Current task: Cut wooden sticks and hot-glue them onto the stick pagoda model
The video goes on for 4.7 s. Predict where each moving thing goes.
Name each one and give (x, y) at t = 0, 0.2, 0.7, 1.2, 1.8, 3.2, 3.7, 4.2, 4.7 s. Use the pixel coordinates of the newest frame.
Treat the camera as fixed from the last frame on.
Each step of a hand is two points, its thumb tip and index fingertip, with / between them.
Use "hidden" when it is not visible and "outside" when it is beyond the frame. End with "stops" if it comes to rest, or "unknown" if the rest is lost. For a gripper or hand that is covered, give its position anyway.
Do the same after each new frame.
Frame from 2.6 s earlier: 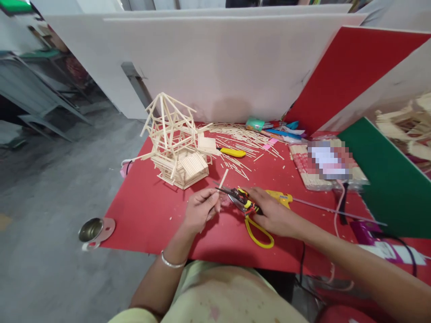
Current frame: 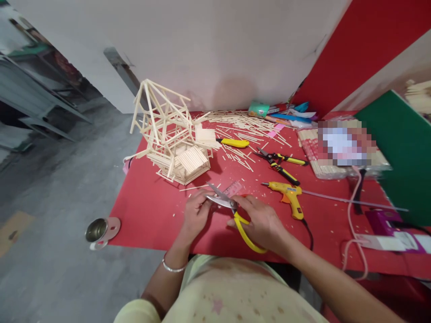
scissors with yellow and red handles: (236, 209) (234, 209) (231, 212) (238, 213) (232, 215) (231, 218) (242, 223) (234, 217) (233, 218)
left hand: (211, 198)/(216, 200) (210, 199)/(215, 204) (211, 200)/(215, 207) (212, 198)/(214, 200) (211, 200)/(214, 202) (212, 200)/(210, 200) (200, 192)/(199, 193) (200, 192)/(199, 186) (210, 194)/(208, 192)
right hand: (230, 220)/(232, 200) (228, 221)/(231, 202) (227, 219)/(228, 208) (232, 219)/(235, 214) (228, 222)/(230, 208) (228, 221)/(230, 217) (246, 228)/(243, 215) (244, 227)/(238, 216) (214, 204)/(207, 198)

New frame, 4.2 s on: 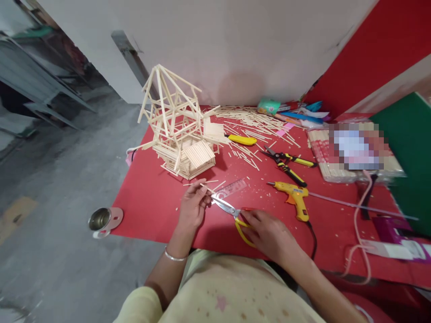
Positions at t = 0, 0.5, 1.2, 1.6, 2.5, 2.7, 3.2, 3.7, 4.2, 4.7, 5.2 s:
yellow hot glue gun: (294, 191) (294, 191) (293, 191) (290, 190) (248, 155) (235, 150) (222, 145) (217, 142) (208, 140) (206, 143) (206, 142)
short wooden stick: (207, 188) (212, 187) (193, 174) (187, 163) (187, 162) (188, 161) (187, 159) (187, 160) (186, 164) stops
left hand: (206, 188)/(204, 182) (216, 190)/(214, 188) (199, 179)/(200, 179) (190, 169)/(191, 172) (190, 162)/(191, 168) (191, 162)/(192, 169) (190, 161)/(191, 169) (190, 162)/(191, 167) (188, 169)/(191, 173) stops
right hand: (248, 225)/(242, 214) (221, 200)/(213, 194) (295, 205)/(302, 203) (289, 205)/(296, 202) (246, 174)/(251, 176) (236, 168)/(245, 172) (225, 161)/(231, 159) (219, 156)/(226, 148) (210, 153)/(218, 140) stops

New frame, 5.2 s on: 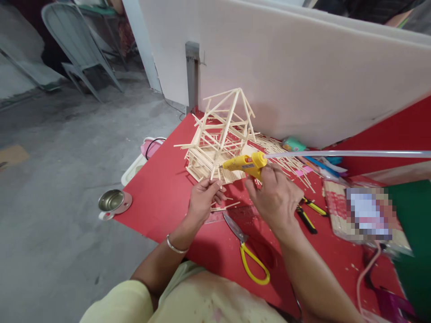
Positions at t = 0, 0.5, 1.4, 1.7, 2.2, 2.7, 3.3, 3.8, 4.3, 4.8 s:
yellow hot glue gun: (247, 163) (248, 161) (249, 162) (249, 163) (251, 163) (249, 163) (270, 169) (253, 163) (250, 164) (254, 171)
right hand: (251, 175)/(260, 166) (251, 172)/(260, 162) (250, 174)/(262, 163) (250, 175)/(263, 163) (250, 176)/(264, 164) (249, 176)/(263, 165) (266, 181)/(281, 177) (251, 174)/(262, 168) (249, 175)/(260, 168) (252, 184)/(264, 176)

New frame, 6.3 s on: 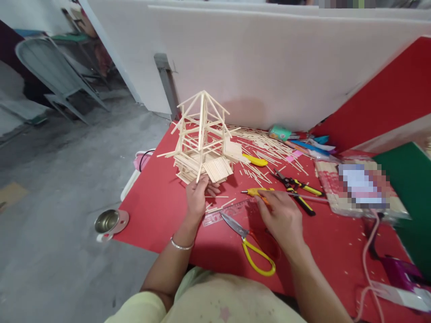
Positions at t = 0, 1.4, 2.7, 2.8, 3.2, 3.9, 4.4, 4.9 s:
right hand: (259, 199)/(259, 193) (218, 185)/(216, 177) (226, 192)/(223, 184) (226, 193)/(223, 184) (227, 194)/(223, 185) (227, 195)/(224, 186) (227, 196)/(224, 188) (234, 199)/(232, 190)

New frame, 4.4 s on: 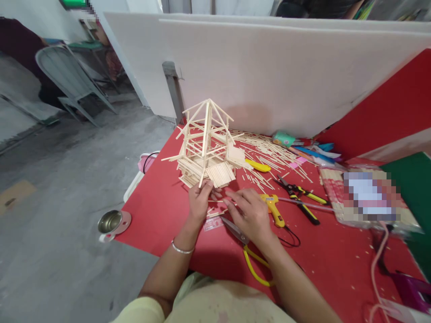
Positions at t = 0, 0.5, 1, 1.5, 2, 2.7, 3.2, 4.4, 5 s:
short wooden stick: hidden hidden (231, 207) (231, 207) (220, 202) (209, 184) (209, 182) (212, 201) (243, 211)
left hand: (213, 181)/(216, 188) (212, 183)/(215, 188) (215, 206)/(218, 206) (227, 209)/(225, 211) (231, 215)/(226, 215) (213, 190)/(207, 194) (213, 187)/(208, 191) (221, 209)/(214, 210) (251, 221)/(246, 220)
right hand: (229, 201)/(226, 193) (236, 204)/(234, 195) (285, 219)/(285, 211) (281, 228)/(277, 220) (264, 237)/(257, 232) (219, 202)/(214, 199) (218, 198)/(216, 195) (239, 211)/(235, 208) (309, 193)/(312, 188)

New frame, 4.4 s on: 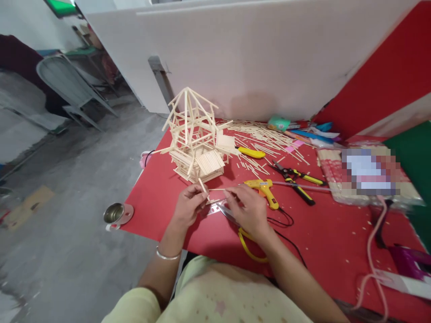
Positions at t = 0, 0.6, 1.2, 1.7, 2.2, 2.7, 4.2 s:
black and yellow snips: (290, 178) (294, 178) (310, 175) (337, 169) (249, 197) (252, 196) (231, 213)
short wooden stick: (203, 187) (233, 195) (226, 192) (235, 188) (225, 190) (215, 189) (215, 194)
left hand: (209, 192)/(204, 194) (239, 202)/(235, 202) (232, 195)/(227, 194) (242, 192)/(239, 189) (227, 193)/(228, 190) (218, 188)/(219, 189) (212, 194)/(212, 184)
right hand: (227, 193)/(224, 191) (303, 174)/(306, 170) unknown

